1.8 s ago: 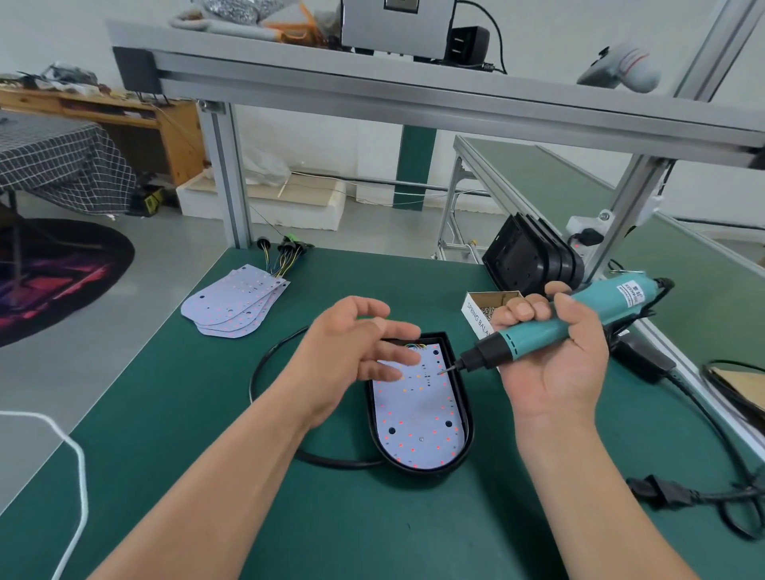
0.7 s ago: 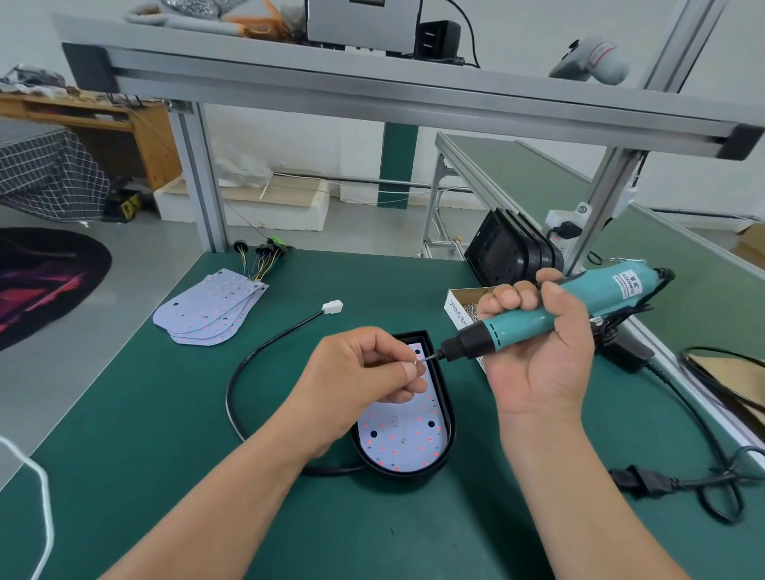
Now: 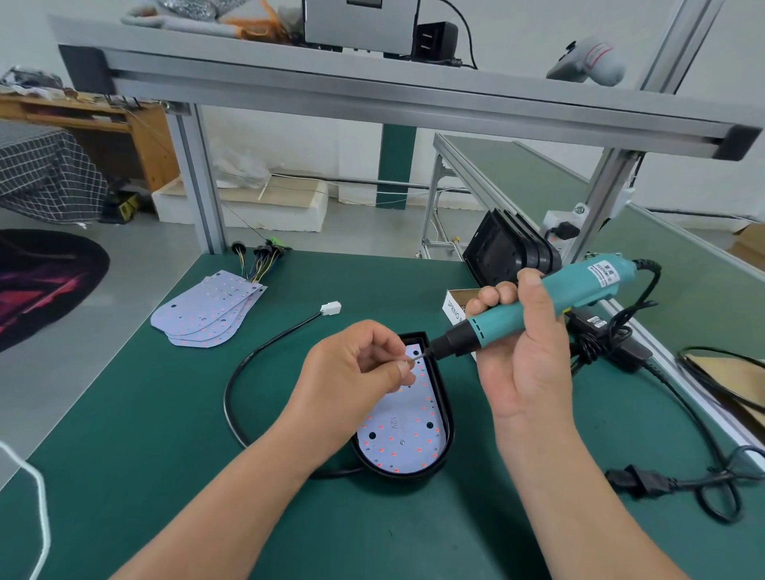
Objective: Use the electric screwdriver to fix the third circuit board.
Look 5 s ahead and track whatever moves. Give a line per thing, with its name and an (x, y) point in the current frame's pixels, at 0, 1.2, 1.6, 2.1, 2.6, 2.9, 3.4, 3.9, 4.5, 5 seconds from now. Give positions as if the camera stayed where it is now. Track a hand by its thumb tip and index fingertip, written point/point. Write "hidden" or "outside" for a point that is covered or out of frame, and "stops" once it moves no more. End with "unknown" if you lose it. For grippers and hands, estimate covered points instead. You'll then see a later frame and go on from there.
teal electric screwdriver: (535, 306) (522, 318) (533, 316) (546, 312) (535, 305) (532, 304) (519, 293) (508, 290) (533, 294) (622, 321)
black case with circuit board and cable: (403, 409) (403, 409) (403, 409) (408, 414) (405, 420) (404, 420) (403, 420) (403, 420) (418, 417) (422, 415)
small silver screw: (409, 361) (408, 362) (411, 357) (427, 355) (423, 375) (424, 375) (419, 379) (416, 380) hidden hidden
left hand: (402, 368)/(401, 357) (404, 373)/(406, 356) (390, 353)/(388, 326) (383, 374)/(357, 356) (378, 374)/(359, 354) (380, 374)/(359, 355) (378, 374)/(359, 355) (377, 377)/(358, 358) (393, 376)/(372, 357) (407, 340)/(404, 336)
right hand: (518, 272)/(520, 283) (526, 281)/(509, 294) (534, 279)/(520, 290) (538, 277)/(532, 289) (507, 277)/(515, 287) (500, 278)/(508, 283) (474, 287)/(485, 283) (459, 287)/(470, 288) (480, 307)/(481, 283) (621, 288)/(616, 292)

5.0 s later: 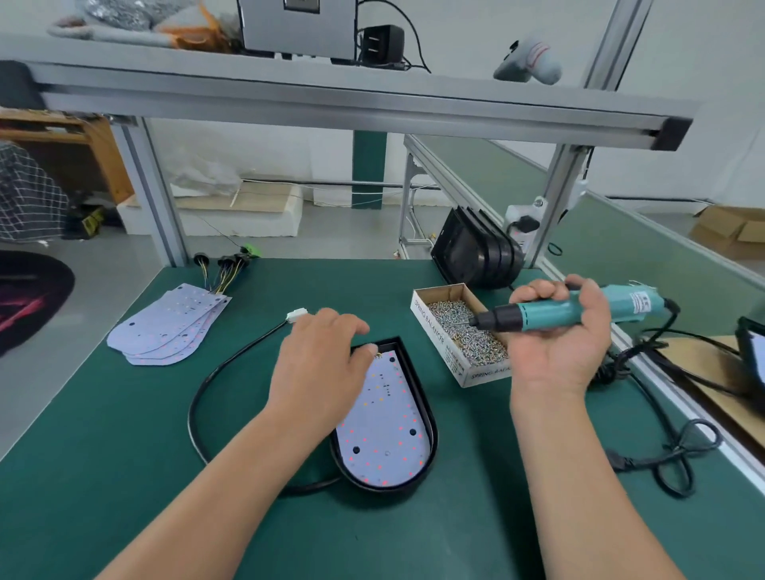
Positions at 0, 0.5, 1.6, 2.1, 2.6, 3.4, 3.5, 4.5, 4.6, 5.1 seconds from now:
teal electric screwdriver: (571, 311) (612, 322) (548, 304) (501, 305) (497, 304) stops
small silver screw: hidden hidden (401, 340) (375, 363) stops
left hand: (369, 343)/(367, 339) (486, 340)/(456, 356) (396, 345)/(407, 339) (371, 371)/(374, 360) (375, 369)/(377, 354) (375, 371)/(378, 357) (376, 371)/(377, 357) (372, 371)/(375, 359) stops
right hand: (569, 279)/(565, 283) (624, 296)/(618, 297) (540, 275)/(541, 274) (487, 278)/(487, 273) (484, 280)/(484, 273) (478, 282)/(481, 272) (479, 282)/(482, 273) (470, 283)/(473, 272) stops

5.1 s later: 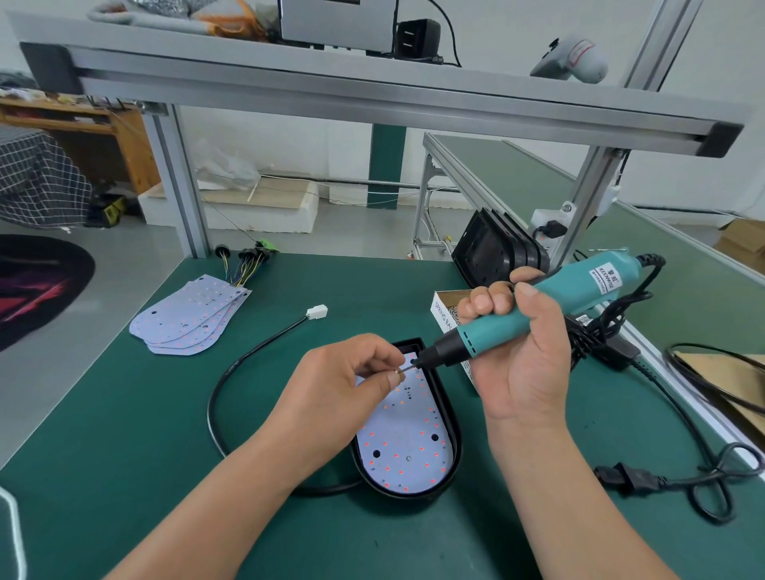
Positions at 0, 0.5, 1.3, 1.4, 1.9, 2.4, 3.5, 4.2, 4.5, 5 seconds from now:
teal electric screwdriver: (530, 307) (529, 308) (514, 303) (507, 306) (500, 319) (482, 309) (464, 297) (443, 290) (454, 296) (562, 324)
black case with circuit board and cable: (404, 420) (404, 420) (404, 420) (404, 420) (404, 420) (400, 419) (404, 417) (407, 421) (409, 419) (393, 401)
small silver screw: (399, 371) (400, 370) (392, 364) (388, 365) (387, 367) (369, 368) (359, 378) (355, 383) hidden hidden
left hand: (396, 375)/(400, 366) (398, 375)/(404, 369) (386, 370)/(396, 359) (383, 371)/(395, 357) (388, 370)/(394, 336) (367, 402)/(348, 355) (371, 400)/(361, 365) (372, 400)/(363, 367) (374, 397)/(368, 363) (352, 367)/(359, 344)
right hand: (506, 287)/(511, 277) (507, 287)/(512, 275) (496, 273)/(494, 276) (494, 276)/(490, 279) (496, 284)/(489, 293) (469, 280)/(474, 286) (436, 281)/(445, 279) (402, 291)/(405, 283) (418, 296)/(416, 268) (544, 276)/(542, 286)

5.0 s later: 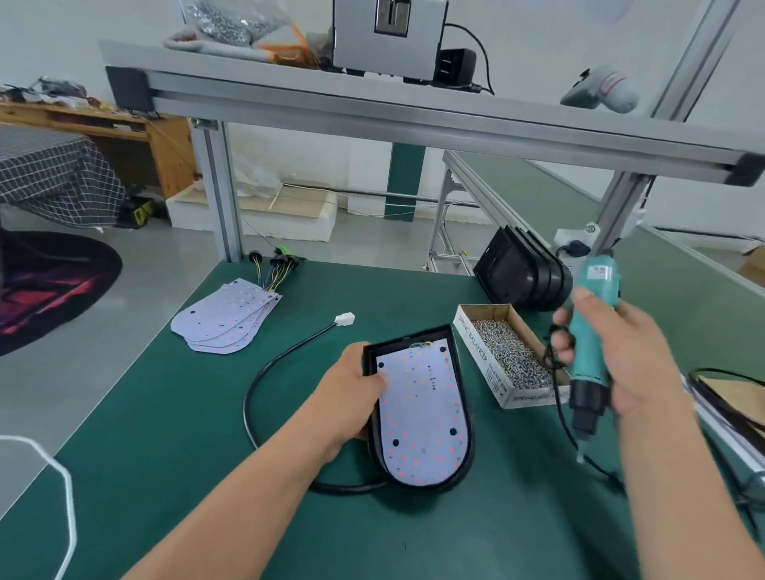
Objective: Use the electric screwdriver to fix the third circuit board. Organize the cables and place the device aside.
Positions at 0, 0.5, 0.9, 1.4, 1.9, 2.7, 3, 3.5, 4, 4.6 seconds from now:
teal electric screwdriver: (591, 341) (611, 389) (612, 385) (616, 393) stops
black case with circuit board and cable: (418, 408) (403, 407) (348, 380) (363, 397) (441, 400) (414, 439) (420, 442) (422, 440) stops
left hand: (381, 373)/(388, 351) (375, 366)/(391, 345) (402, 359)/(414, 364) (372, 365)/(379, 372) (360, 324)/(426, 346) (390, 377)/(416, 343) (419, 374)/(429, 350) (408, 376)/(420, 373) (394, 381)/(411, 364) (400, 386)/(373, 387)
right hand: (572, 294)/(569, 303) (580, 357)/(589, 371) (582, 365)/(602, 373) (418, 374)/(425, 377) (481, 324)/(471, 319) (420, 356)/(434, 354) (424, 362)/(426, 351) (437, 363)/(434, 357) (444, 360)/(444, 352) (434, 357)/(422, 343)

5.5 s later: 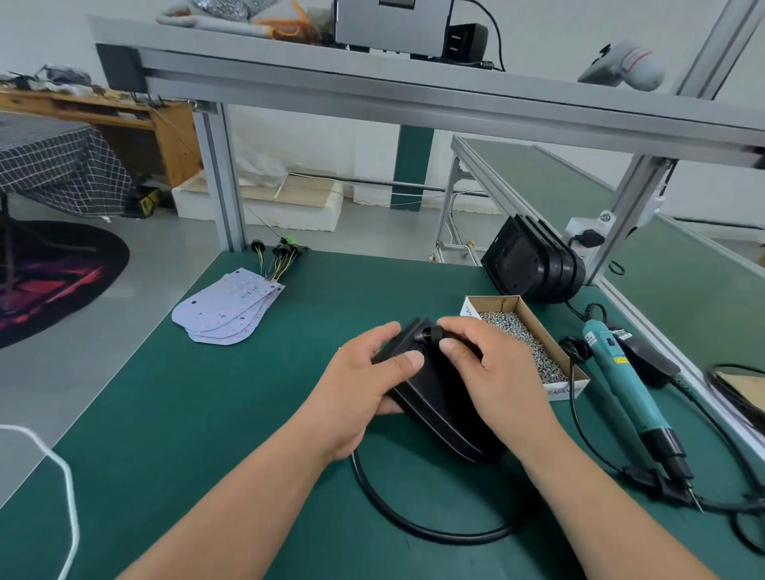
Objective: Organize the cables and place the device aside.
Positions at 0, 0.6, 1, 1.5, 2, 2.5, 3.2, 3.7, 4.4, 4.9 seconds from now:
black case with circuit board and cable: (440, 390) (441, 396) (441, 399) (428, 400) (437, 399) (434, 397) (401, 398) (423, 414) (436, 412) (512, 355)
left hand: (422, 354)/(421, 327) (424, 359)/(435, 347) (421, 363)/(428, 359) (411, 359)/(416, 360) (345, 337)/(316, 337) (335, 356)/(337, 334) (381, 323)/(367, 323) (411, 342)/(429, 328) (398, 345)/(406, 348) (396, 334)/(393, 307)
right hand: (446, 343)/(437, 323) (443, 341)/(434, 327) (440, 337)/(432, 328) (426, 356)/(415, 328) (464, 347)/(441, 335) (425, 378)/(451, 323) (371, 428)/(410, 326) (386, 373)/(410, 346) (430, 348)/(426, 338) (531, 319)/(520, 299)

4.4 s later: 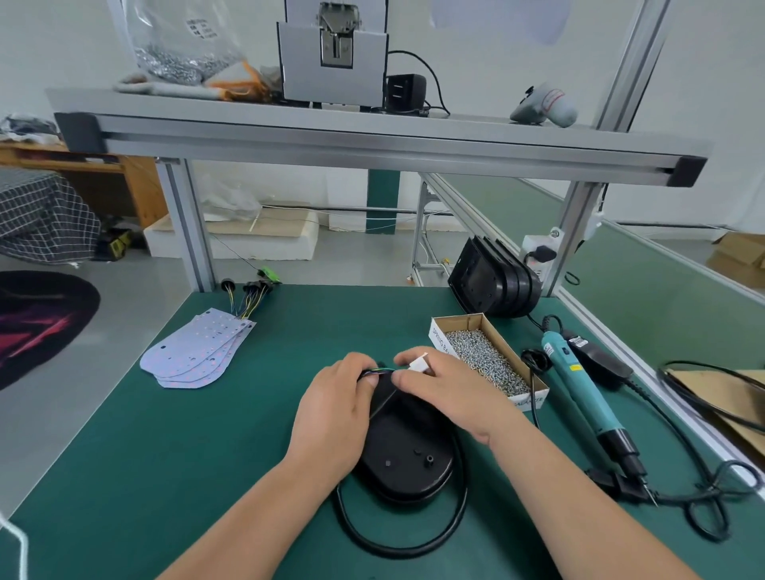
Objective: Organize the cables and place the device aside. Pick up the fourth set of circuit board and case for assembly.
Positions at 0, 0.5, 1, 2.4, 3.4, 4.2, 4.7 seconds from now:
black case with circuit board and cable: (403, 437) (465, 375) (754, 319) outside hidden hidden hidden
empty black plastic case: (476, 277) (476, 277) (476, 277) (476, 277) (477, 271) (379, 375) (362, 405)
left hand: (365, 373)/(373, 376) (359, 364)/(357, 338) (369, 366)/(367, 350) (368, 366)/(376, 362) (362, 361)/(375, 367) (223, 329)/(235, 326) (187, 357)/(155, 359)
right hand: (393, 374)/(392, 364) (482, 339)/(473, 321) (731, 310)/(747, 278) (637, 341)/(634, 320) (524, 301)/(504, 304) (386, 419)/(382, 410) (364, 476)/(366, 472)

